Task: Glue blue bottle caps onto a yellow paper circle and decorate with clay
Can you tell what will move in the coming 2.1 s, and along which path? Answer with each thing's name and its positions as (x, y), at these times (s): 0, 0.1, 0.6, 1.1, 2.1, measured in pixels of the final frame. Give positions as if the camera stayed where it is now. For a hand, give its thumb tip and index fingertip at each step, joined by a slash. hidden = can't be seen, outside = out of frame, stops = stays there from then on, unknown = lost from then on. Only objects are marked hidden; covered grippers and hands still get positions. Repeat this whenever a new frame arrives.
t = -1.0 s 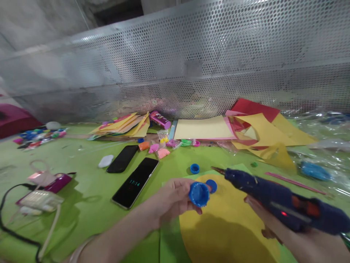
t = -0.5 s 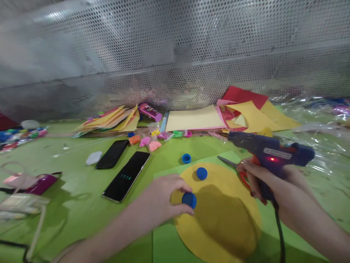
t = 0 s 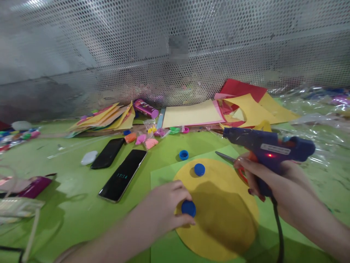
left hand: (193, 222)/(191, 205) (193, 224)/(191, 206) (195, 223)/(193, 206) (192, 221)/(193, 208) (186, 157)/(182, 150)
right hand: (239, 159)/(250, 182) (239, 158)/(248, 180) (240, 158)/(249, 184) (237, 161)/(243, 179) (236, 160)/(251, 185)

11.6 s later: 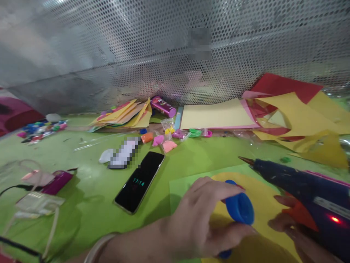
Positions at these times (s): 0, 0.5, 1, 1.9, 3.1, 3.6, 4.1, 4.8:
dark blue hot glue gun: hidden hidden outside (345, 237) outside (347, 229) (342, 235) outside
blue bottle cap: (240, 207) (241, 208) (274, 246) (288, 262) outside outside outside (254, 228)
left hand: (257, 237)/(249, 193) (238, 228)/(242, 189) outside/(277, 229) outside/(278, 244) outside/(274, 247) outside/(277, 249) outside/(275, 250) (259, 247)/(260, 215)

